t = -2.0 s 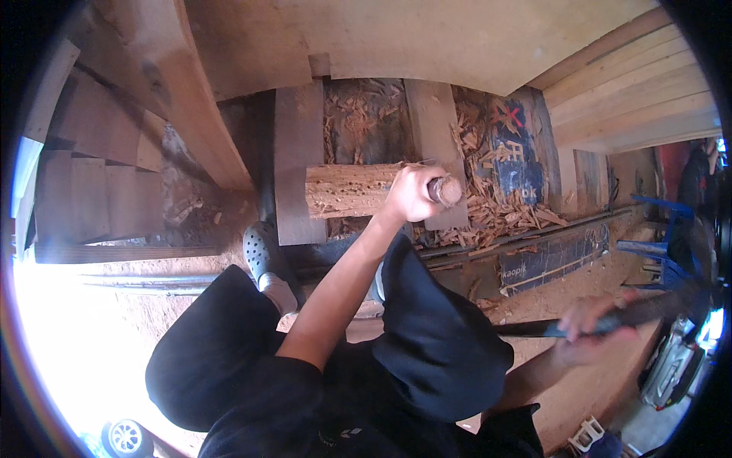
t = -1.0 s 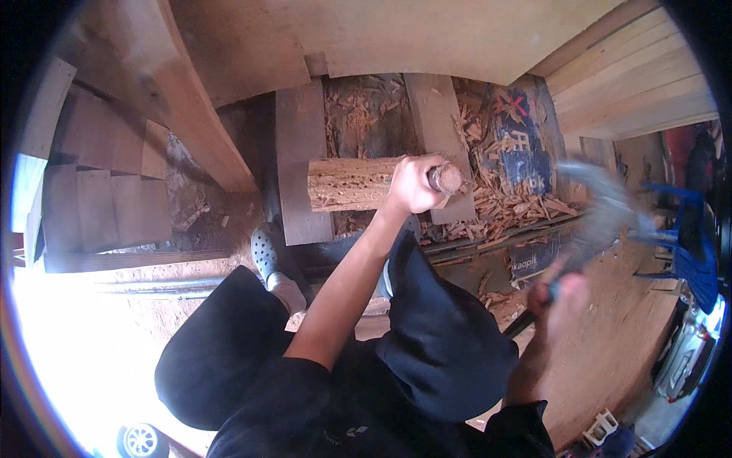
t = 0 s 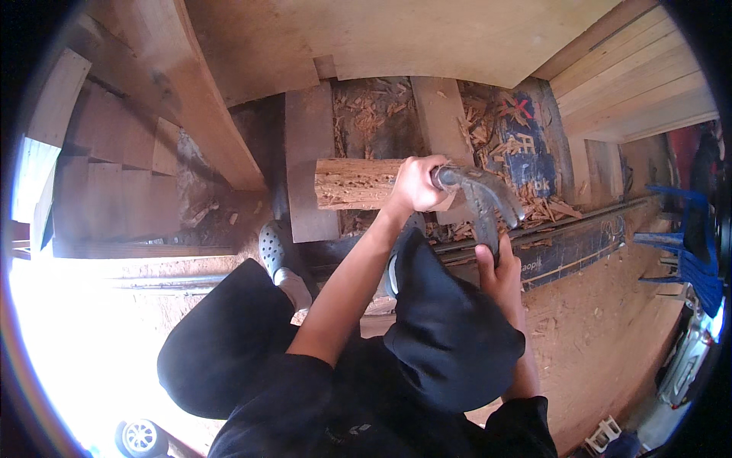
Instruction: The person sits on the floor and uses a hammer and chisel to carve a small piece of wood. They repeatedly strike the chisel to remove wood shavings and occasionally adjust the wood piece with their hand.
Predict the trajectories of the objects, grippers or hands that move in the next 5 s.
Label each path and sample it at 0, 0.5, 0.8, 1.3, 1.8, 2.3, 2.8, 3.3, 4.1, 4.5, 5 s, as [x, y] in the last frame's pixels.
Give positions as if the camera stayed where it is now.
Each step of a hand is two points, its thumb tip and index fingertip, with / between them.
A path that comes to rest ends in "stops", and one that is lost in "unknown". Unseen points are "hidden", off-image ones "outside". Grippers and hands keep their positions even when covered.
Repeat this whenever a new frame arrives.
claw hammer with black handle: [486, 227] [488, 210] [470, 211] [468, 220] [469, 216] [471, 210] [466, 212] [459, 181] [467, 208] [470, 217] [469, 219]
wood-handled chisel: [435, 179] [440, 177] [439, 179] [439, 195] [439, 189] [442, 184] [437, 191] [444, 189] [434, 179] stops
left hand: [448, 188]/[449, 172] [453, 183]/[449, 172] [453, 185]/[447, 171] [448, 198]/[446, 181] [450, 196]/[450, 178] [459, 197]/[455, 179] [455, 200]/[457, 182] [474, 194]/[475, 183] [450, 189]/[450, 173] [466, 188]/[468, 179] [462, 185]/[461, 168]
right hand: [479, 248]/[487, 244] [485, 233]/[477, 238] [465, 225]/[466, 231] [459, 227]/[465, 230] [462, 225]/[463, 230] [462, 221]/[464, 226] [459, 222]/[463, 229] [460, 225]/[463, 224] [456, 210]/[470, 216] stops

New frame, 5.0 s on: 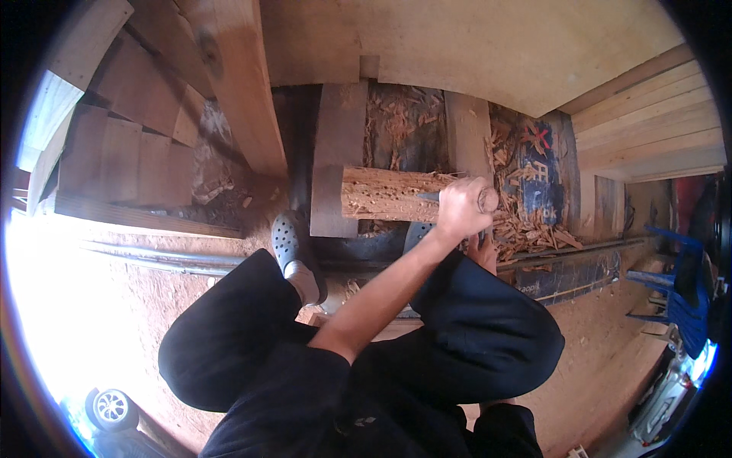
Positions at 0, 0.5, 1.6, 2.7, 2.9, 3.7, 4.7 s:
claw hammer with black handle: [482, 237] [482, 191] [482, 218] [478, 212] [477, 213] [473, 220] [472, 222]
wood-handled chisel: [467, 199] [466, 215] [437, 198] [423, 178] [423, 179] [419, 185] [417, 186]
left hand: [488, 205]/[489, 189] [488, 228]/[489, 208] [455, 199]/[451, 184] [450, 184]/[437, 172] [449, 185]/[437, 173] [450, 198]/[434, 183] [448, 197]/[433, 181]

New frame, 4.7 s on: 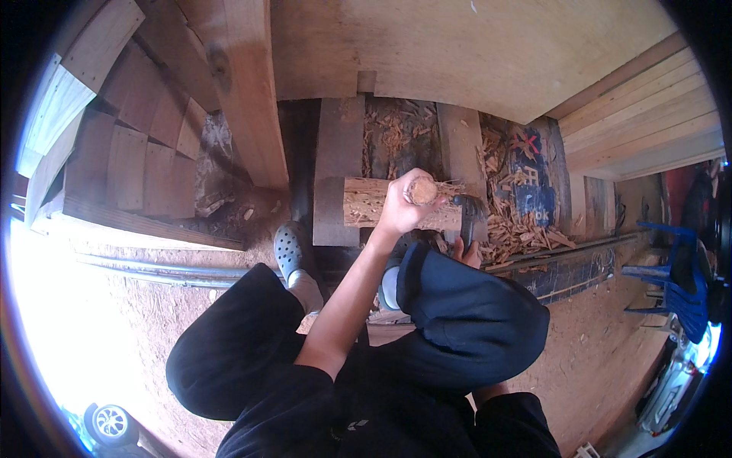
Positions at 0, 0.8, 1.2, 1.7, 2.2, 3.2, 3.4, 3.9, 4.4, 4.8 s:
claw hammer with black handle: [468, 227] [468, 226] [468, 227] [469, 227] [469, 228] [467, 231] [467, 228] [467, 228] [469, 234] [514, 241]
wood-handled chisel: [416, 192] [416, 192] [416, 192] [416, 192] [416, 192] [415, 196] [415, 192] [415, 192] [445, 210] [445, 208]
left hand: [446, 202]/[431, 187] [445, 202]/[430, 187] [445, 203]/[431, 187] [445, 202]/[432, 188] [444, 203]/[431, 187] [443, 206]/[430, 191] [443, 204]/[430, 190] [443, 202]/[430, 188] [457, 219]/[459, 202] [455, 216]/[457, 197]
right hand: [457, 236]/[468, 245] [458, 237]/[468, 247] [457, 236]/[468, 245] [457, 237]/[468, 246] [458, 238]/[484, 229] [457, 240]/[470, 243] [457, 238]/[467, 245] [457, 237]/[468, 244] [458, 238]/[465, 243] [499, 266]/[494, 263]

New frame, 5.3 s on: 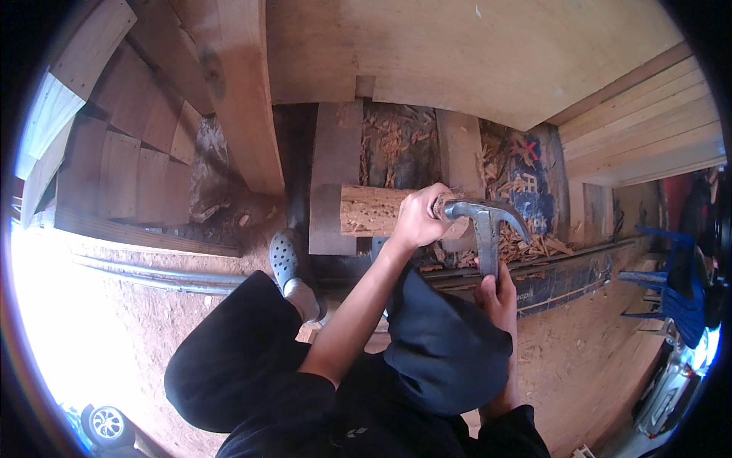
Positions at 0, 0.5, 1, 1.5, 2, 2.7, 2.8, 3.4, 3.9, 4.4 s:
claw hammer with black handle: [487, 250] [479, 256] [472, 262] [473, 260] [478, 251] [516, 250] [598, 270] [634, 288] [600, 272] [550, 265]
left hand: [459, 218]/[453, 200] [455, 228]/[454, 206] [452, 219]/[451, 207] [452, 220]/[452, 207] [456, 222]/[454, 204] [450, 215]/[447, 203] [448, 215]/[444, 202] [446, 216]/[445, 202] [447, 212]/[448, 196] [451, 206]/[451, 193]
right hand: [480, 276]/[481, 268] [464, 277]/[478, 264] [458, 279]/[468, 270] [460, 278]/[472, 264] [461, 271]/[473, 261] [499, 271]/[508, 263] [566, 280]/[564, 282] [586, 287]/[583, 288] [556, 286]/[557, 282] [528, 289]/[537, 276]

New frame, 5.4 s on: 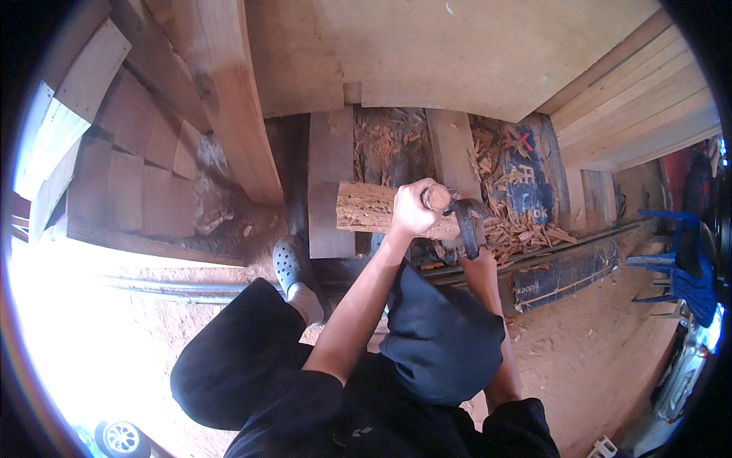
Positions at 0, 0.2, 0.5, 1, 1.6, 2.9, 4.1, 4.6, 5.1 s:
claw hammer with black handle: [469, 236] [465, 237] [463, 239] [460, 238] [460, 231] [490, 250] [480, 243] stops
wood-handled chisel: [428, 198] [428, 201] [425, 203] [424, 207] [431, 210] [436, 214] [426, 196] stops
left hand: [438, 206]/[436, 194] [440, 207]/[436, 195] [438, 207]/[434, 196] [438, 210]/[435, 196] [444, 211]/[441, 201] [447, 219]/[443, 208] [440, 202]/[436, 191] stops
right hand: [464, 258]/[470, 255] [462, 258]/[470, 256] [463, 259]/[471, 256] [462, 260]/[471, 256] [457, 249]/[467, 244] [457, 245]/[479, 245] [449, 239]/[469, 236] stops

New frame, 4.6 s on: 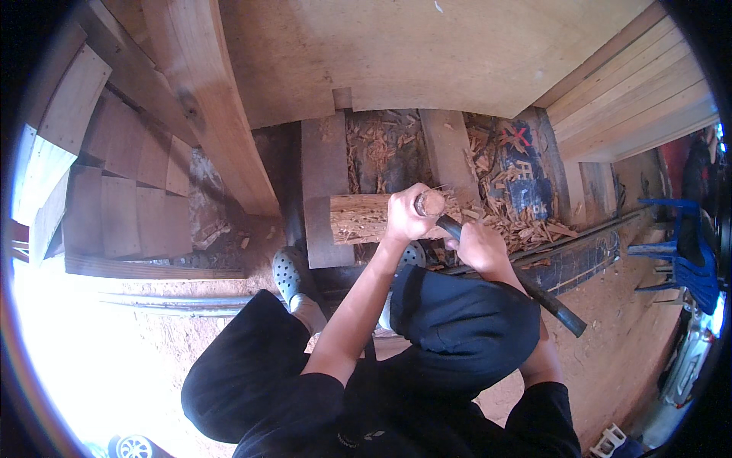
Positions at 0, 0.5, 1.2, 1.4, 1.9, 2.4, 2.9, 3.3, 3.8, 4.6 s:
wood-handled chisel: [423, 204] [423, 205] [422, 205] [422, 204] [421, 205] [421, 215] [427, 220] [431, 217] [435, 215] [428, 211]
left hand: [437, 208]/[431, 199] [441, 207]/[432, 198] [438, 207]/[431, 198] [441, 212]/[431, 199] [446, 219]/[437, 201] [439, 217]/[436, 206] [442, 226]/[443, 212] [454, 221]/[454, 210] [462, 215]/[461, 201] [450, 217]/[447, 202]
right hand: [448, 244]/[468, 241] [449, 244]/[469, 242] [450, 243]/[470, 243] [450, 244]/[469, 241] [450, 244]/[469, 245] [457, 242]/[476, 242] stops

